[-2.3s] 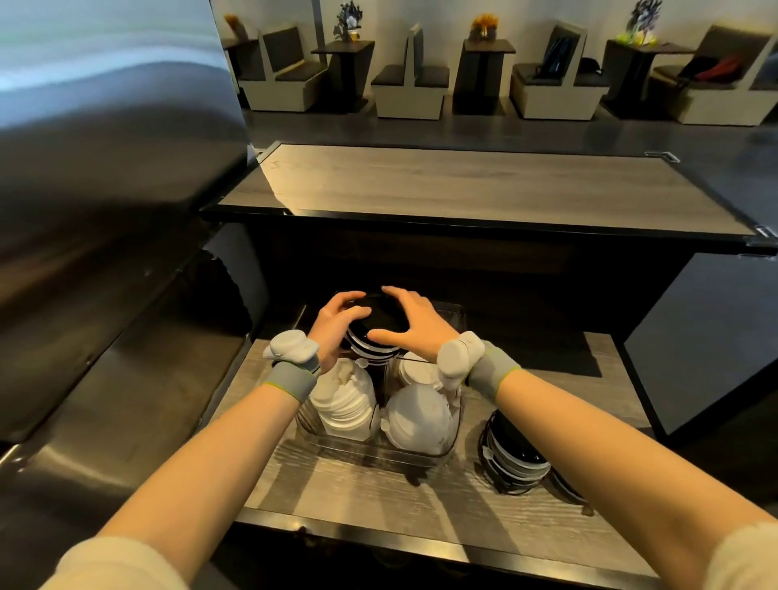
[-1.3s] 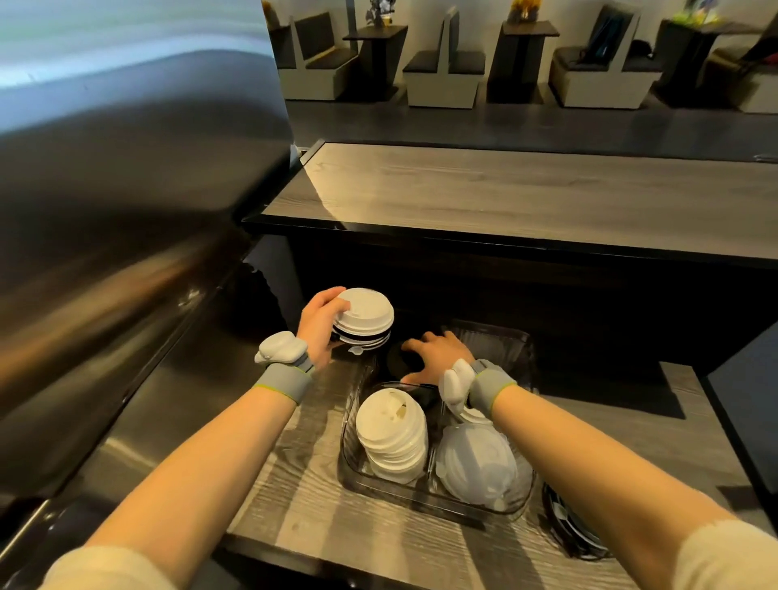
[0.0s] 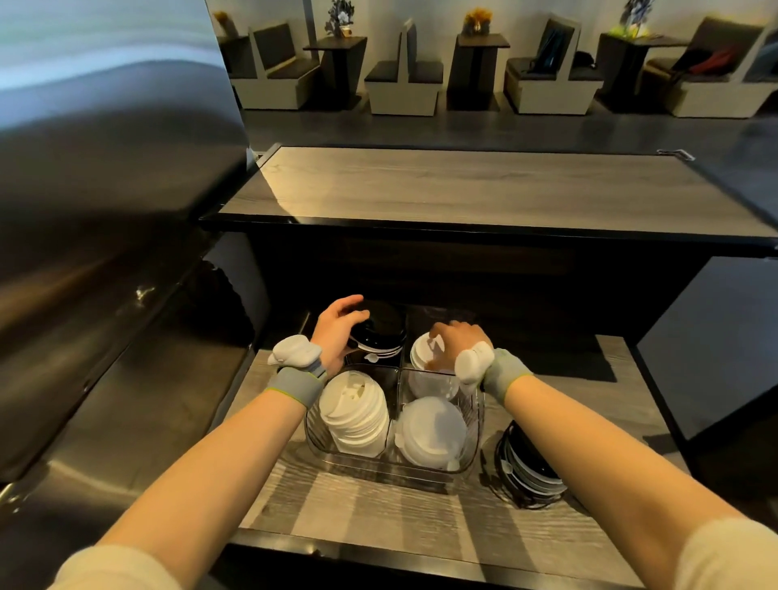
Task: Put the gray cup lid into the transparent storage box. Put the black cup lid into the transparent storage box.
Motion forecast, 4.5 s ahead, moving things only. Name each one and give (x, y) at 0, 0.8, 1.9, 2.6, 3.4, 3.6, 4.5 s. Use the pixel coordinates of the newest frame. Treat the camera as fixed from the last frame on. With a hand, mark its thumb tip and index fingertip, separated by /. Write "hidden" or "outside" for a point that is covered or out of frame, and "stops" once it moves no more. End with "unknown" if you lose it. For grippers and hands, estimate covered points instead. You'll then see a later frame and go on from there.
small stack of mixed cup lids: (377, 336) (383, 326) (363, 323) hidden hidden hidden hidden
white cup lid: (429, 352) (427, 374) (427, 374) hidden hidden hidden hidden
black cup lid: (379, 322) (397, 313) (377, 344) stops
white cup lid: hidden hidden (372, 306) (435, 340) (434, 368) (433, 375) (433, 375)
translucent gray cup lid: hidden hidden hidden (381, 331) (421, 391) (430, 424) (434, 430)
left hand: (365, 314)/(362, 296) (362, 300)/(367, 290) (337, 308)/(343, 290) (364, 323)/(358, 299) (381, 328)/(381, 322) (382, 337)/(386, 334) (580, 468)/(542, 433)
right hand: (427, 360)/(434, 335) (386, 311)/(394, 291) (372, 331)/(390, 278) (423, 354)/(447, 329) (426, 424)/(416, 371) (443, 455)/(421, 400) (537, 430)/(534, 401)

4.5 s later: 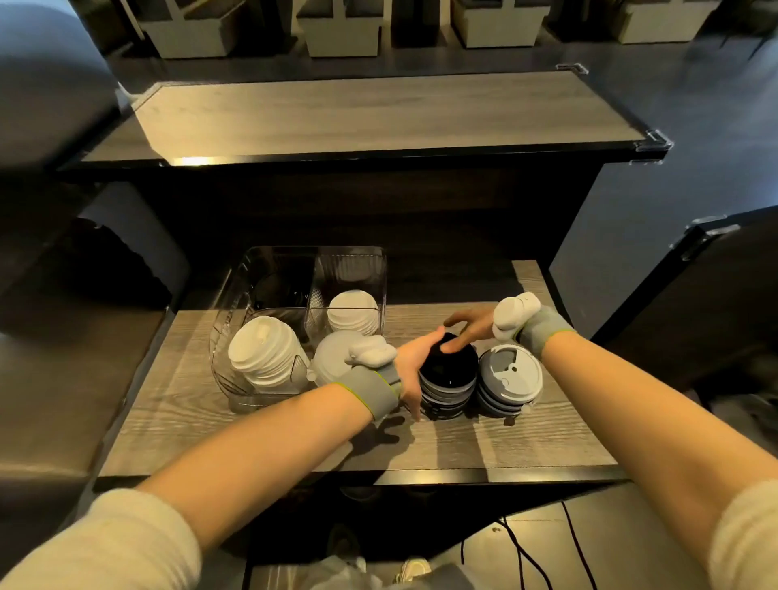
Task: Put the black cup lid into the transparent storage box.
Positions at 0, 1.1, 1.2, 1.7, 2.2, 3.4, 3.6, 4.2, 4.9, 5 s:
tall stack of mixed cup lids: (447, 377) (447, 339) (449, 328) (417, 280) (338, 261) (211, 257) (215, 261) (216, 275) (210, 272) (217, 273)
black cup lid: (449, 364) (446, 319) (449, 309) (419, 259) (328, 232) (267, 278) (257, 281) (257, 281) (257, 281) hidden
white sip cup lid: hidden hidden hidden hidden hidden (203, 241) (208, 245) (204, 234) (254, 337) (257, 337)
left hand: (459, 372)/(444, 351) (442, 304)/(442, 328) (448, 290)/(438, 319) (398, 246)/(415, 256) (289, 225)/(338, 236) (169, 236)/(193, 245) (176, 236)/(203, 243) (184, 247)/(206, 247) (172, 251)/(189, 255) (181, 249)/(196, 254)
right hand: (439, 349)/(445, 325) (431, 323)/(443, 311) (438, 310)/(448, 302) (420, 246)/(424, 250) (321, 246)/(330, 207) (268, 289)/(272, 263) (212, 234)/(214, 218) (190, 256)/(192, 228) (241, 336)/(243, 315) (252, 276)/(250, 274)

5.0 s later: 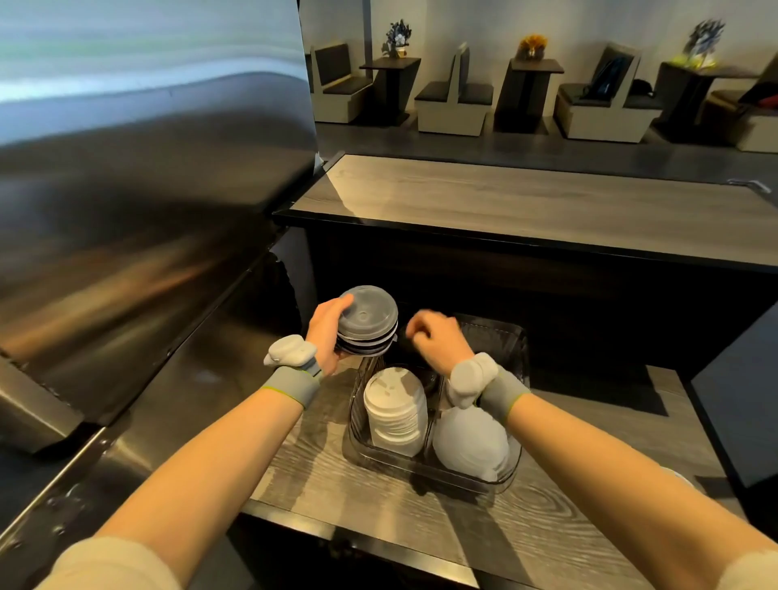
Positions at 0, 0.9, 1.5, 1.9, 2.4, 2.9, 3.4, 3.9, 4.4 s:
tall stack of mixed cup lids: (367, 321) (393, 325) (418, 333) (415, 329) (379, 311) (366, 308) (406, 316) (413, 306) (424, 311)
translucent gray cup lid: (367, 311) (438, 332) (471, 438) stops
black cup lid: hidden (392, 311) (418, 320) (418, 316) (423, 294) (413, 336) hidden hidden hidden
white cup lid: hidden hidden hidden hidden (378, 300) (366, 296) (413, 294) (473, 313) (472, 381)
left hand: (352, 297)/(355, 302) (386, 307)/(381, 306) (409, 316)/(400, 311) (391, 293)/(416, 307) (366, 301)/(363, 294) (354, 298)/(352, 288) (380, 275)/(408, 286) (400, 292)/(392, 281) (414, 292)/(406, 283)
right hand: (408, 334)/(403, 331) (437, 345)/(437, 323) (455, 379)/(468, 367) (408, 329)/(421, 288) (412, 302)/(431, 275) (404, 341)/(417, 309) (402, 310)/(413, 279) (465, 328)/(479, 305) (469, 325)/(469, 316)

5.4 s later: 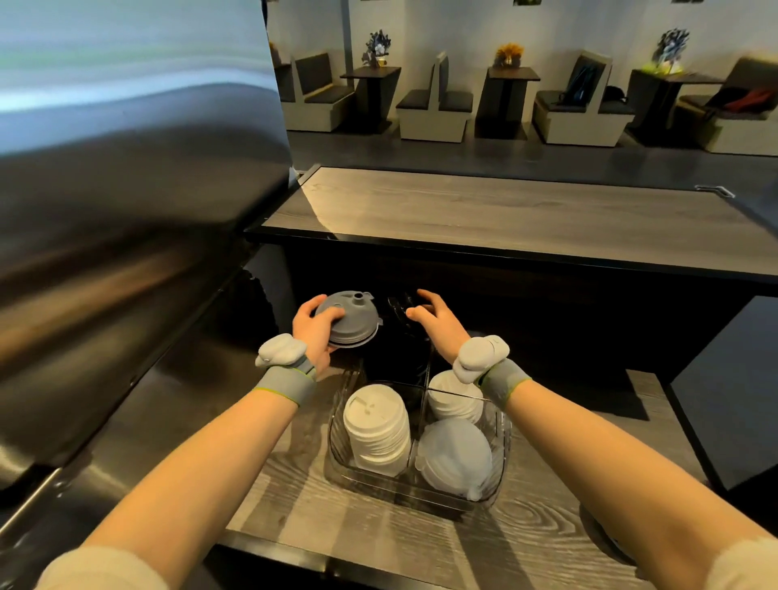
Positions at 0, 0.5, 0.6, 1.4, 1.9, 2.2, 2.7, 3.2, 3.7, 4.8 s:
tall stack of mixed cup lids: (351, 320) (341, 316) (351, 317) (411, 341) (403, 344) (413, 359) (418, 350) (395, 327) (344, 313) hidden
black cup lid: (407, 311) (393, 349) (394, 356) hidden hidden hidden hidden hidden hidden hidden
translucent gray cup lid: (351, 315) (342, 311) (352, 312) (423, 317) (453, 404) (452, 448) stops
black cup lid: hidden hidden hidden (410, 341) (404, 338) (414, 353) (421, 341) (405, 310) (396, 345) (399, 353)
white cup lid: hidden hidden hidden hidden hidden hidden hidden (395, 325) (343, 308) (450, 371)
left hand: (338, 312)/(327, 298) (334, 306)/(325, 291) (343, 306)/(335, 291) (393, 314)/(406, 311) (373, 336)/(383, 321) (382, 347)/(396, 329) (393, 323)/(404, 315) (381, 309)/(381, 293) (321, 307)/(324, 287) (378, 300)/(378, 292)
right hand: (404, 312)/(415, 289) (388, 357)/(398, 322) (394, 329)/(399, 302) (416, 331)/(426, 311) (456, 440)/(454, 398) (465, 479)/(457, 430) (411, 356)/(424, 314) (401, 300)/(403, 298) (391, 363)/(398, 337) (445, 380)/(451, 357)

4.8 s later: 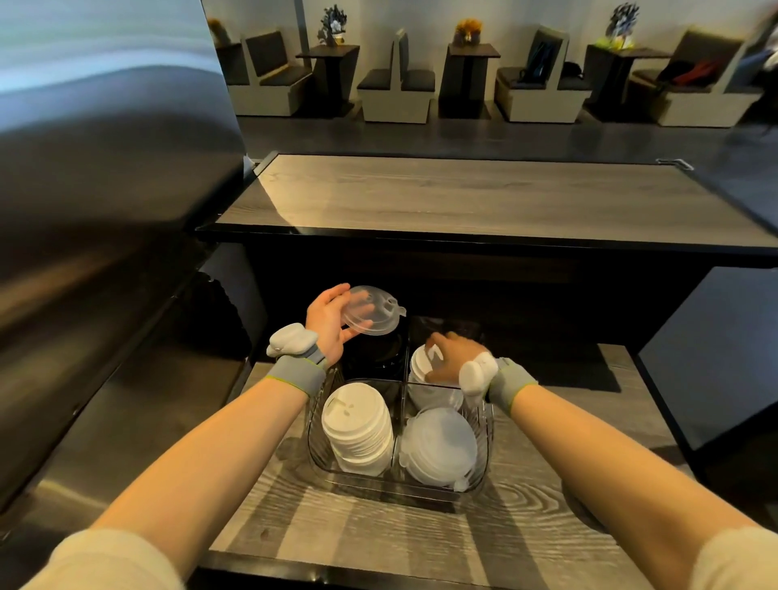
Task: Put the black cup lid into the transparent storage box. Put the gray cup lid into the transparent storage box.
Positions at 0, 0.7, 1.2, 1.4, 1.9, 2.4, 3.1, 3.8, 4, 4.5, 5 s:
stack of white, gray and black cup lids: (652, 544) (652, 544) (652, 544) (652, 544) (652, 544) (692, 503) (715, 419) (606, 364) (559, 356) (451, 325) (364, 301)
white cup lid: (430, 362) (436, 380) stops
translucent gray cup lid: (372, 310) (421, 344) (440, 445) stops
white sip cup lid: (666, 494) (666, 494) (666, 494) (666, 494) (666, 494) (637, 484) (630, 390) (522, 310) (493, 301) (475, 281) (367, 392)
translucent gray cup lid: hidden hidden hidden hidden hidden hidden hidden hidden hidden (420, 299) (355, 283)
left hand: (350, 295)/(350, 286) (403, 320)/(403, 314) (405, 332)/(406, 333) (418, 341)/(421, 340) (570, 425)/(563, 430) (580, 429)/(586, 472) (589, 364)/(590, 395) (485, 296)/(505, 316) (455, 292)/(481, 312) (392, 290)/(410, 294) (326, 278)/(343, 280)
right hand: (425, 372)/(430, 347) (414, 369)/(419, 316) (455, 466)/(426, 406) (455, 457)/(439, 398) (608, 429)/(631, 430) (602, 444)/(605, 465) (600, 361)/(595, 380) (493, 333)/(501, 302) (472, 316)/(478, 290) (464, 276)/(465, 266) (372, 424)/(356, 372)

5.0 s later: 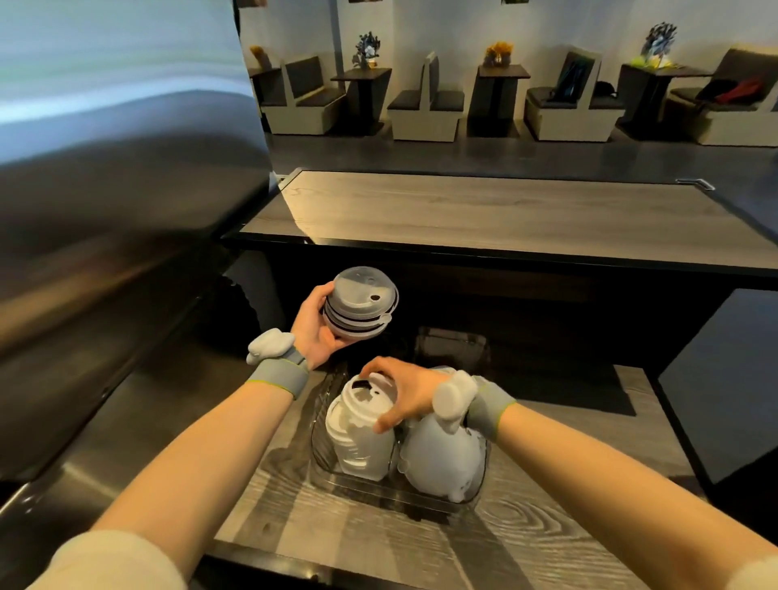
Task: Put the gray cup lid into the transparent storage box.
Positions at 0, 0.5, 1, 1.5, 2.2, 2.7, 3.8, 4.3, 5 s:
stack of white, gray and black cup lids: (361, 305) (357, 316) (372, 334) (381, 333) (411, 355) (367, 334) (355, 333) (382, 343) (406, 334)
white sip cup lid: (370, 397) (357, 412) stops
translucent gray cup lid: (363, 292) (366, 304) (385, 301) (431, 376) (436, 446) stops
black cup lid: hidden hidden hidden (381, 317) (412, 337) (383, 305) (374, 375) hidden hidden
white cup lid: hidden hidden hidden hidden hidden (366, 324) (367, 318) (436, 337) (448, 382)
left hand: (336, 286)/(352, 288) (339, 296)/(354, 304) (358, 299)/(379, 311) (362, 309)/(368, 313) (389, 320)/(388, 322) (350, 313)/(362, 313) (344, 298)/(366, 308) (373, 327)/(375, 318) (394, 312)/(396, 313)
right hand: (372, 427)/(360, 377) (400, 346)/(389, 341) (374, 313)/(390, 282) (428, 398)/(422, 356) (408, 347)/(423, 307) (385, 309)/(389, 285) (354, 332)/(370, 292) (432, 341)/(443, 318) (397, 343)/(405, 302)

